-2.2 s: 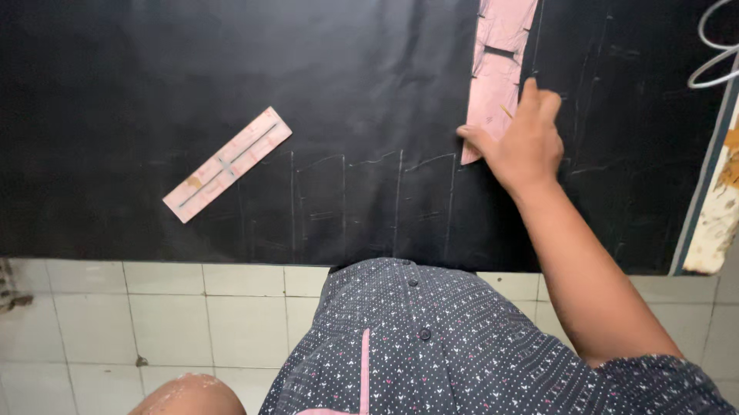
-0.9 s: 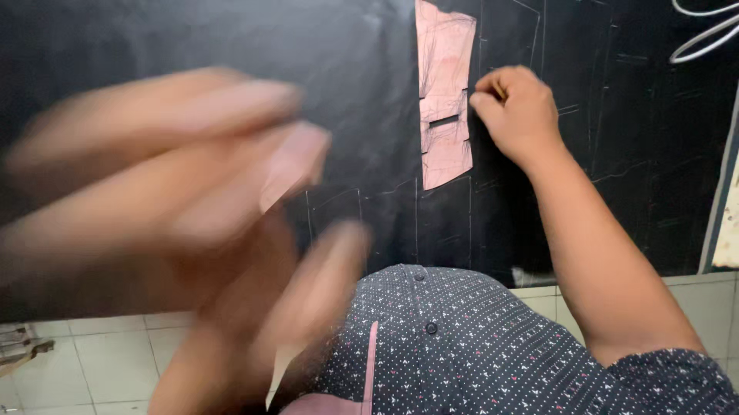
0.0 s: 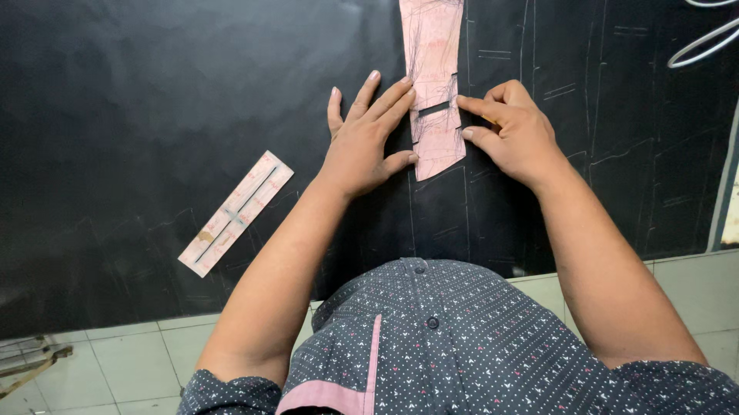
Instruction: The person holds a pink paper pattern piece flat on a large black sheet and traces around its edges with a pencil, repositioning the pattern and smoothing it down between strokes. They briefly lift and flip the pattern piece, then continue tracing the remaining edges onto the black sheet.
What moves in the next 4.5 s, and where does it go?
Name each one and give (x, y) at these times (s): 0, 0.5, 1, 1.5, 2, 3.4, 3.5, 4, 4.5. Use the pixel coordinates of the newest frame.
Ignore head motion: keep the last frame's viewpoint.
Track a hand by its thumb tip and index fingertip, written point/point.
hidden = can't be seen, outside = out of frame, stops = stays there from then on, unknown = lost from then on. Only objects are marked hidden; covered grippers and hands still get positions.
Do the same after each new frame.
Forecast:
left hand: (412, 163)/(411, 91) (412, 164)/(411, 91) (413, 163)/(411, 91) (413, 165)/(412, 92) (414, 165)/(413, 94) (414, 166)/(412, 97) (414, 167)/(412, 97) (411, 155)/(423, 111) (413, 156)/(421, 113)

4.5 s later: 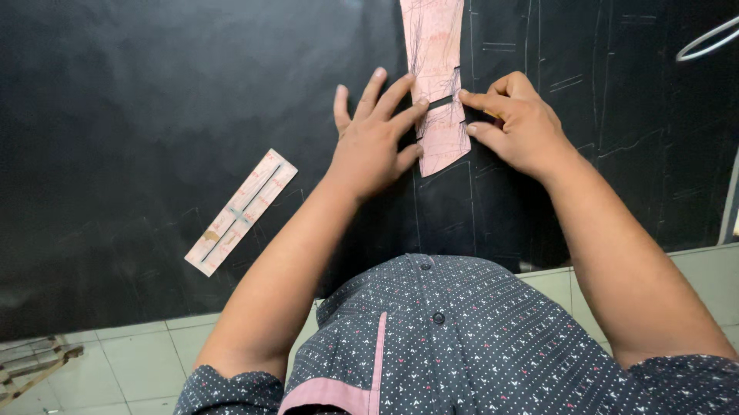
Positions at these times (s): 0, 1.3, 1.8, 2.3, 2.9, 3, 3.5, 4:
pink notched paper pattern piece: (436, 75) (447, 60) (450, 67) (454, 67) (451, 67) stops
thin gold pencil: (492, 113) hidden hidden hidden outside outside (494, 64) (505, 124)
left hand: (417, 151)/(424, 108) (470, 144)/(461, 112) (463, 135)/(459, 121) (463, 133)/(461, 124) (456, 127)/(457, 100) (453, 127)/(457, 93) (448, 128)/(455, 92) (442, 129)/(454, 92)
right hand: (473, 133)/(466, 100) (430, 70)/(434, 68) (422, 2)/outside outside outside outside (484, 66)/(482, 64) (494, 122)/(490, 118)

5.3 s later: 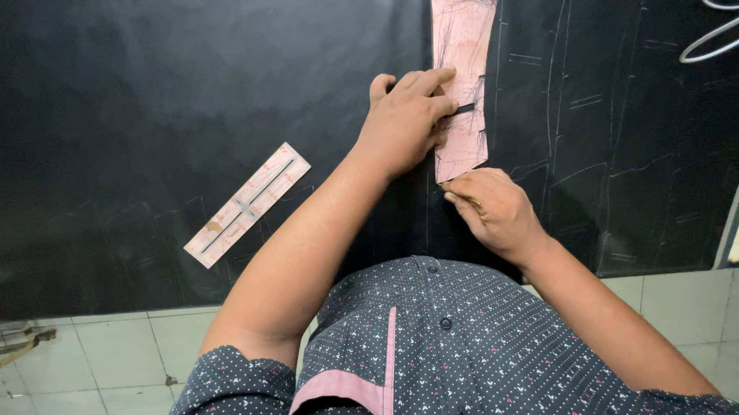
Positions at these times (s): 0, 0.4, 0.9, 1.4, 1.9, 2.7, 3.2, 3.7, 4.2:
pink notched paper pattern piece: (462, 83) (463, 83) (466, 83) (465, 80) (464, 81) (462, 81) (463, 82) (468, 50) (407, 84)
thin gold pencil: (460, 195) (466, 171) (474, 141) (480, 111) (481, 116) (483, 119) (522, 98) (496, 115) (454, 105)
left hand: (437, 136)/(453, 112) (436, 122)/(455, 115) (441, 154)/(452, 106) (440, 168)/(454, 76) (438, 169)/(454, 90) (438, 169)/(450, 99) (444, 164)/(451, 95) (422, 122)/(426, 104) (378, 146)/(372, 83)
right hand: (449, 198)/(447, 187) (445, 176)/(447, 171) (457, 144)/(456, 139) (468, 109)/(468, 106) (465, 118)/(462, 113) (468, 118)/(465, 112) (514, 114)/(499, 105) (491, 122)/(468, 127) (434, 120)/(438, 110)

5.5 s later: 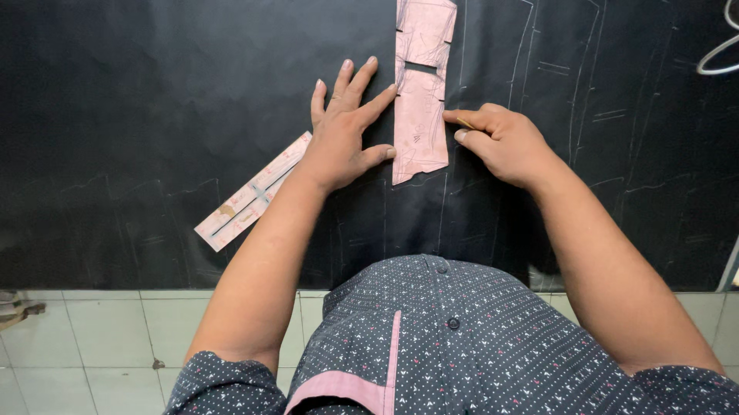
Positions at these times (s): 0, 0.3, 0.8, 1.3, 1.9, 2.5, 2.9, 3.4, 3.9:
left hand: (391, 159)/(394, 90) (392, 158)/(395, 87) (392, 158)/(396, 89) (392, 161)/(397, 91) (393, 160)/(399, 92) (392, 159)/(398, 91) (393, 159)/(398, 93) (409, 153)/(421, 136) (472, 188)/(476, 165)
right hand: (461, 137)/(446, 115) (461, 137)/(447, 112) (461, 139)/(447, 115) (462, 141)/(448, 117) (461, 142)/(448, 118) (463, 142)/(445, 120) (463, 142)/(447, 120) (462, 144)/(450, 121) (402, 144)/(404, 140)

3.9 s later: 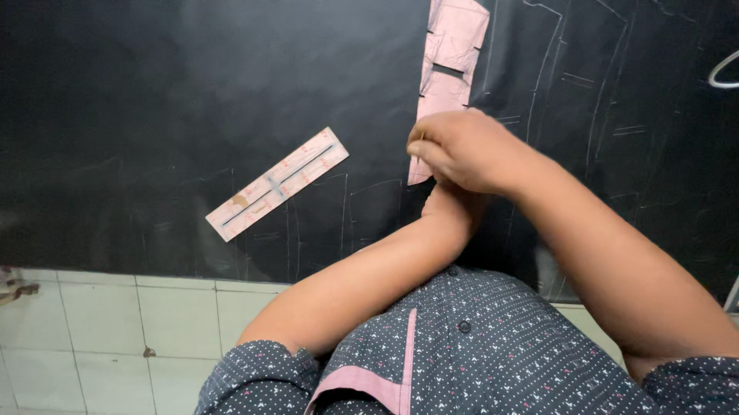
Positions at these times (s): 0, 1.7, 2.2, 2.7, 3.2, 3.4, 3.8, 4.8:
thin gold pencil: hidden hidden hidden hidden (517, 21) (506, 45) (503, 72) (494, 178)
left hand: (477, 194)/(482, 171) (461, 135)/(465, 87) (464, 138)/(467, 92) (460, 140)/(465, 92) (449, 141)/(459, 92) (448, 141)/(459, 90) (449, 139)/(459, 89) (436, 138)/(453, 107)
right hand: (415, 146)/(416, 142) (450, 17)/(453, 17) unknown

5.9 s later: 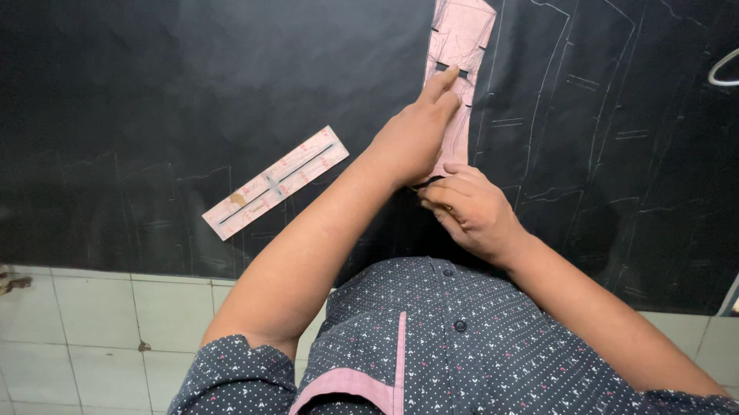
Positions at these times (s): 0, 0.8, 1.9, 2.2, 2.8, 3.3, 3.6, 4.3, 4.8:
pink notched paper pattern piece: (450, 88) (448, 83) (447, 84) (449, 73) (448, 75) (448, 75) (448, 75) (468, 82) (395, 68)
pink rectangular slotted template strip: (275, 183) (275, 183) (275, 183) (275, 183) (275, 183) (275, 183) (277, 181) (256, 183) (194, 148)
thin gold pencil: (440, 204) (472, 70) (466, 74) (503, 70) (520, 188) (524, 184) hidden hidden hidden
left hand: (435, 131)/(454, 101) (446, 154)/(455, 113) (449, 151)/(456, 111) (444, 137)/(454, 99) (304, 187)/(282, 154) (289, 187)/(266, 156) (303, 190)/(278, 159) (298, 192)/(281, 160) (252, 140)/(213, 103)
right hand: (430, 207)/(427, 197) (468, 68)/(465, 63) (464, 72)/(464, 65) (502, 69)/(498, 70) (519, 186)/(524, 166) (524, 181)/(529, 161) (535, 181)/(539, 162) (464, 149)/(513, 119) (480, 107)/(487, 86)

